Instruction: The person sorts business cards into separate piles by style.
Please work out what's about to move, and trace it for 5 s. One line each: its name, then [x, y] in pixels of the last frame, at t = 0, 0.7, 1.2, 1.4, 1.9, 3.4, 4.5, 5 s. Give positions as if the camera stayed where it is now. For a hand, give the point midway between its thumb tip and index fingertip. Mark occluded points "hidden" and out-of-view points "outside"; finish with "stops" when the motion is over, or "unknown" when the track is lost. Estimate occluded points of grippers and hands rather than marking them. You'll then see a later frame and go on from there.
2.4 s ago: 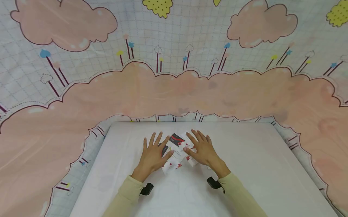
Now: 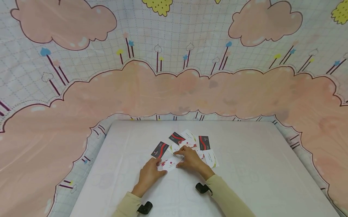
white business card with red flowers: [171, 163] [170, 164] [170, 165] [169, 165] [168, 166] [170, 171] stops
right hand: [171, 160] [170, 161] [171, 161] [171, 162] [170, 163] [175, 172] stops

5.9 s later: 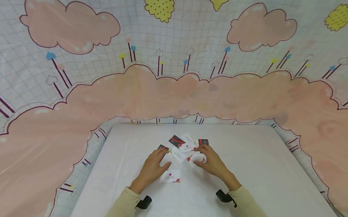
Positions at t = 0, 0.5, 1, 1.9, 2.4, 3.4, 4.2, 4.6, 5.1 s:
left hand: [166, 157] [172, 150] [174, 146] [176, 147] [176, 148] [178, 145] [179, 146] [177, 148] [174, 152]
right hand: [190, 157] [196, 147] [193, 145] [190, 145] [189, 145] [190, 144] [193, 146] [193, 148] [191, 152]

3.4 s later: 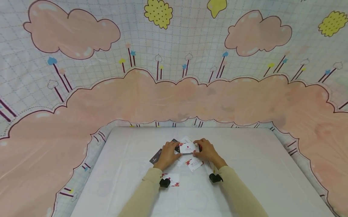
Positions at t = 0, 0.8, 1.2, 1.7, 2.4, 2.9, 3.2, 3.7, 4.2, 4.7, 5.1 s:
white business card with red flowers: [188, 148] [190, 149] [189, 151] [186, 156] [180, 164] [175, 170] [173, 173] [169, 178] stops
left hand: [177, 148] [178, 150] [176, 152] [173, 156] [167, 166] [163, 172] [160, 174] [157, 178] stops
right hand: [189, 148] [192, 150] [192, 152] [190, 156] [184, 165] [180, 172] [178, 175] [174, 179] stops

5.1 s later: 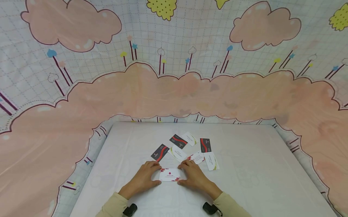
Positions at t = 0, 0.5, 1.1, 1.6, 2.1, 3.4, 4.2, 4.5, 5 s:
left hand: [158, 174] [158, 174] [158, 170] [166, 165] [177, 158] [186, 160] [188, 161] stops
right hand: [174, 175] [175, 176] [180, 170] [190, 161] [197, 154] stops

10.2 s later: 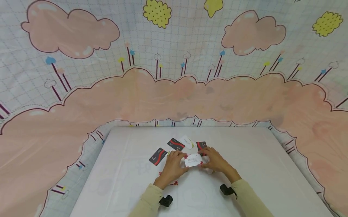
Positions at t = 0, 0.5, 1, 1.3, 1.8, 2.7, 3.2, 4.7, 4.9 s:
white business card with red flowers and text: [193, 160] [190, 160] [186, 158] [182, 159] [176, 163] [170, 173] [169, 175] stops
left hand: [184, 161] [179, 162] [175, 160] [172, 161] [166, 164] [159, 174] [159, 176] [159, 174] [159, 170]
right hand: [195, 160] [192, 161] [190, 158] [186, 160] [181, 164] [174, 174] [174, 176] [177, 172] [179, 169]

